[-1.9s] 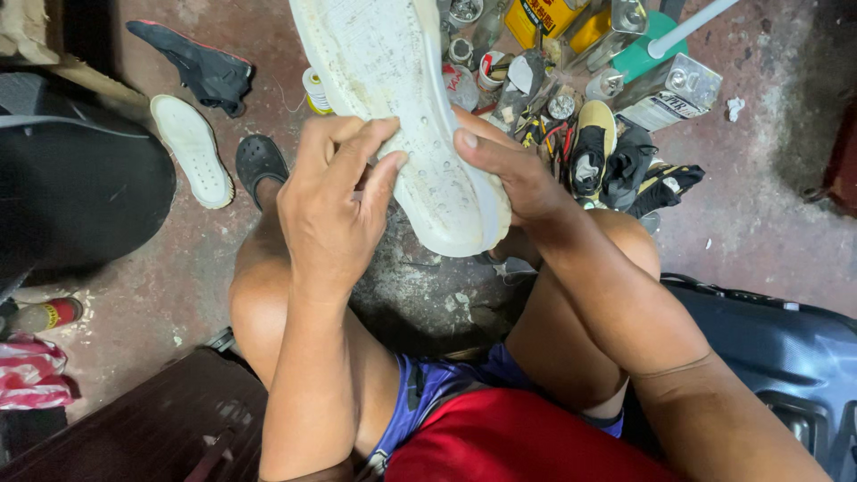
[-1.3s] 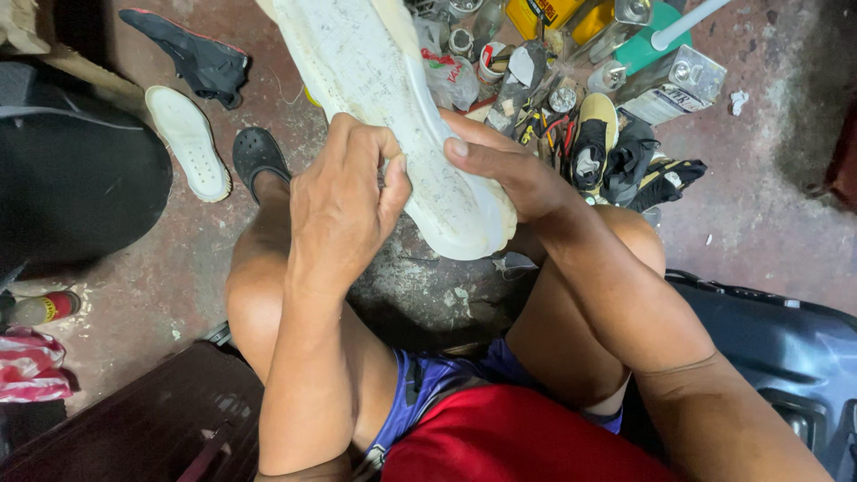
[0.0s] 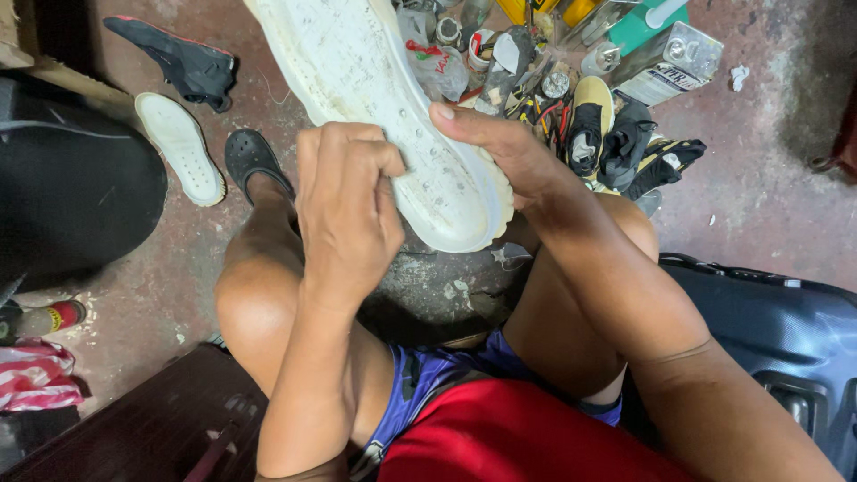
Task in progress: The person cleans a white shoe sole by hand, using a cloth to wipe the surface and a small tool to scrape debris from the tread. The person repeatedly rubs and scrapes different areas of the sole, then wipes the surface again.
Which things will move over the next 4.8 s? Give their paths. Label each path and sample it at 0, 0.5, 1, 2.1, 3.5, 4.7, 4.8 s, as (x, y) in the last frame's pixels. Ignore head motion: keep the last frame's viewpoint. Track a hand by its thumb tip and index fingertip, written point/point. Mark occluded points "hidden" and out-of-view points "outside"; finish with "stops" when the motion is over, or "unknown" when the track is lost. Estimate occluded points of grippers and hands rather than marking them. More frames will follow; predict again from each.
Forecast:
white shoe sole: (378, 96) (373, 101) (397, 102) (408, 47) (399, 57) (386, 45) (387, 46)
left hand: (378, 170)/(386, 166) (367, 159)/(363, 179) (354, 152)/(343, 151) (354, 153)/(341, 130) (430, 179)/(416, 137) (457, 173)/(450, 156) (460, 172)/(449, 155)
right hand: (441, 111)/(396, 126) (440, 117)/(390, 121) (458, 106)/(398, 99) (515, 109)/(413, 105) (488, 75)/(419, 73) (460, 76)/(393, 85) (462, 76)/(398, 83)

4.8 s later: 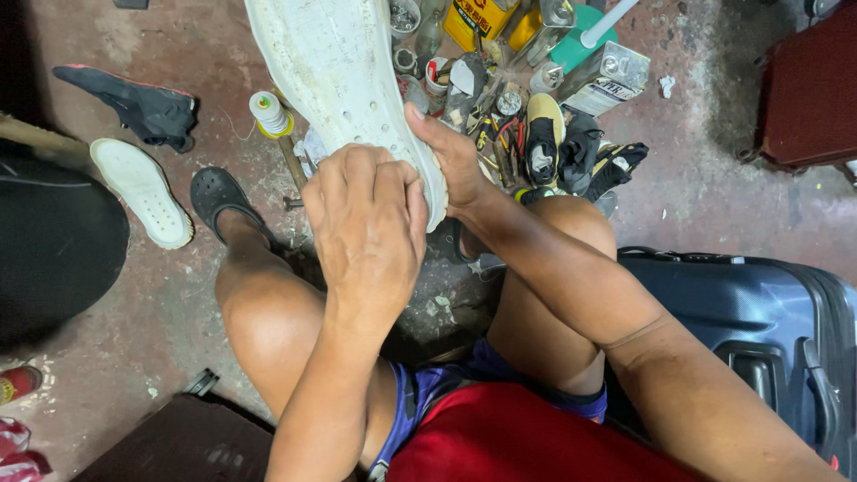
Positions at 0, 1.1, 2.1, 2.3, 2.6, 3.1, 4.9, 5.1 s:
white shoe sole: (343, 83) (356, 77) (340, 130) (367, 140) (360, 148) (362, 146) (371, 192) (369, 195)
left hand: (419, 188)/(408, 173) (364, 177)/(317, 128) (311, 158)/(282, 159) (327, 163)/(303, 163) (331, 159)/(296, 143) (362, 152)/(348, 120) (314, 152)/(298, 167) (315, 159)/(297, 164)
right hand: (413, 106)/(355, 116) (423, 122)/(371, 95) (394, 143)/(354, 114) (409, 113)/(354, 116) (405, 118)/(347, 126) (405, 118)/(349, 126) (359, 147)/(352, 149) (350, 137)/(335, 157)

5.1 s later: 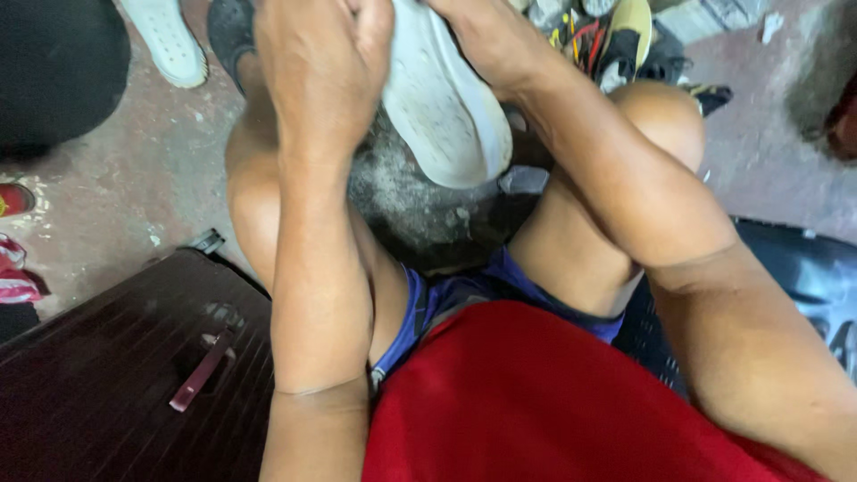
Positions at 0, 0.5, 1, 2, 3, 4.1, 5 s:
white shoe sole: (426, 74) outside outside outside outside outside (469, 142)
left hand: (374, 1)/(350, 3) outside outside outside outside/(293, 8) outside (419, 137)/(408, 125)
right hand: outside/(388, 15) outside outside/(405, 0) outside outside outside outside

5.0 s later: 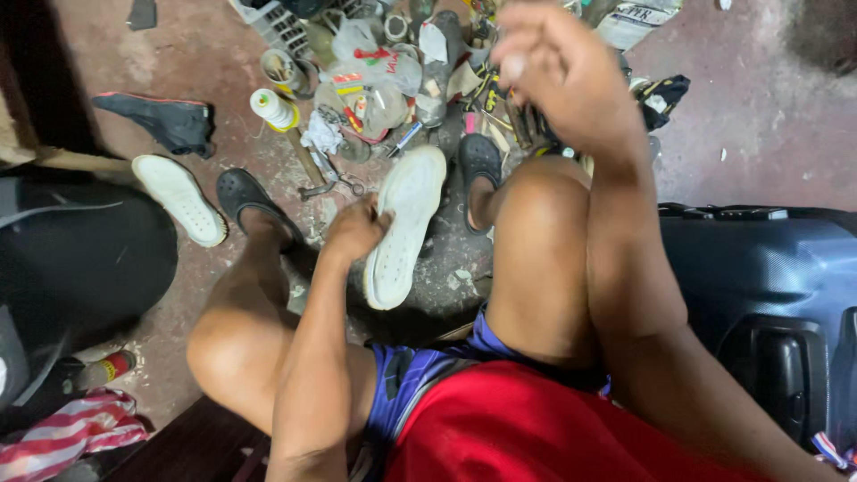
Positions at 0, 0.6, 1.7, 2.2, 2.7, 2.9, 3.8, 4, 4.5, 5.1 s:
white shoe sole: (404, 225) (418, 250) (412, 200) stops
small white cloth: hidden hidden hidden hidden hidden (533, 135) (498, 213) hidden hidden hidden
small clear glass bottle: (354, 149) (354, 149) (354, 149) (354, 149) (354, 149) (354, 149) (354, 149) (354, 149) (354, 149) (403, 171)
left hand: (389, 216)/(380, 206) (390, 263)/(388, 259) (441, 228)/(441, 235) (425, 207)/(425, 225) (372, 211)/(383, 219) (454, 213)/(454, 227) (489, 207)/(487, 205) (486, 214)/(481, 214) (378, 187)/(345, 177) (414, 205)/(390, 185)
right hand: (508, 71)/(506, 45) (510, 166)/(486, 180) (499, 195)/(486, 199) (514, 113)/(521, 96) (529, 92)/(530, 96) (533, 147)/(529, 145) (496, 195)/(492, 196) (491, 206)/(486, 207) (488, 216)/(486, 200) (485, 203)/(483, 199)

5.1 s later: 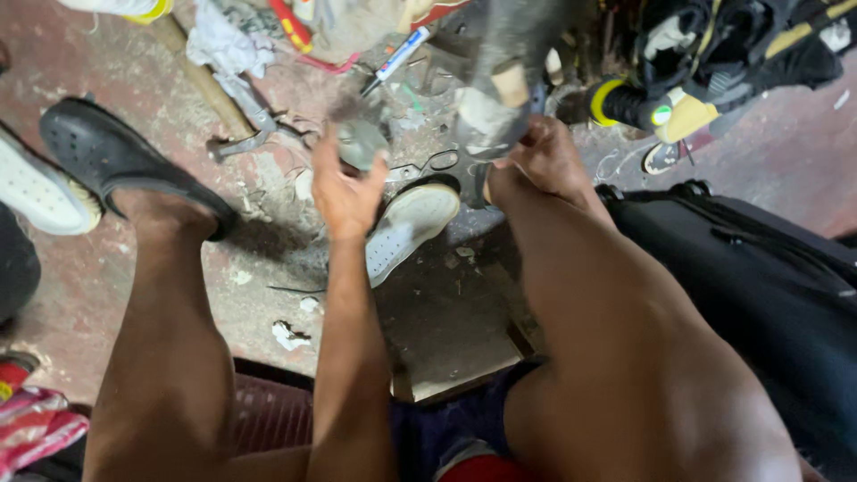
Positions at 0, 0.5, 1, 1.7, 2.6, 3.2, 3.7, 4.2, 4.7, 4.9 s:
white shoe sole: (406, 228) (406, 228) (406, 228) (406, 228) (406, 228) (406, 228) (409, 293) hidden hidden outside
small white cloth: hidden hidden hidden (460, 131) (488, 119) (508, 110) (713, 120) outside outside hidden
small clear glass bottle: (359, 139) (437, 172) (430, 163) (409, 162) (301, 102) (264, 93) stops
left hand: (383, 156)/(338, 124) (453, 187)/(434, 138) (444, 191)/(423, 148) (426, 186)/(410, 134) (330, 121)/(269, 80) (375, 182)/(372, 178) (382, 199)/(373, 180) outside/(275, 345) outside outside
right hand: (496, 148)/(492, 139) (475, 135)/(469, 120) (480, 127)/(484, 93) (473, 149)/(463, 135) (488, 121)/(480, 112) (521, 105)/(517, 107) (746, 129)/(730, 115) unknown

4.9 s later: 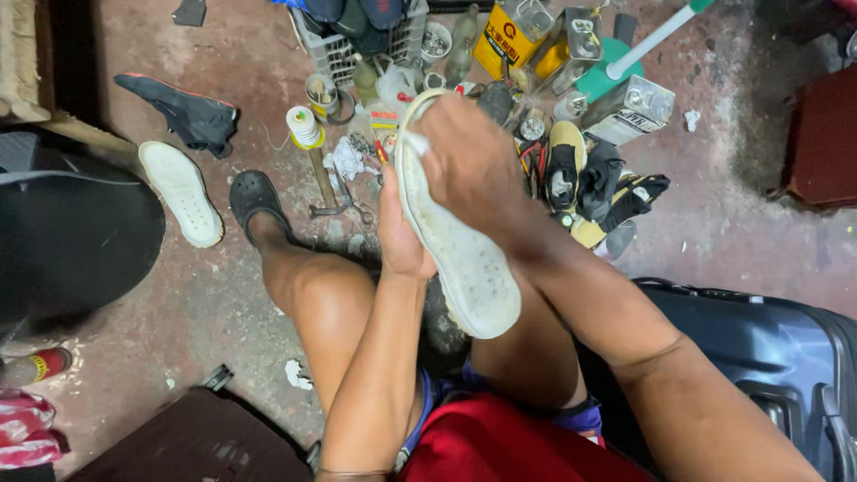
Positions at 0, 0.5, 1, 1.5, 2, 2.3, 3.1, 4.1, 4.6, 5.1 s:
white shoe sole: (449, 228) (432, 211) (443, 236) (455, 244) (448, 222) (465, 229) (473, 230) (457, 269) (458, 263) (466, 270)
small white cloth: (416, 143) (415, 233) (416, 242) (434, 206) (441, 260) (439, 226) (451, 243) (429, 212) (430, 225) (434, 221)
left hand: (380, 175)/(422, 141) (365, 177)/(422, 137) (385, 189)/(435, 159) (396, 189)/(446, 165) (392, 179)/(451, 150) (401, 174)/(463, 143) (421, 187)/(471, 175) (389, 175)/(429, 129) (383, 175)/(425, 127) (396, 182)/(439, 133)
right hand: (422, 169)/(411, 147) (435, 234)/(421, 220) (420, 220)/(408, 206) (443, 224)/(431, 211) (454, 256)/(435, 243) (455, 239)/(443, 225) (467, 243)/(452, 227) (444, 221)/(428, 203) (436, 219)/(423, 207) (443, 221)/(425, 207)

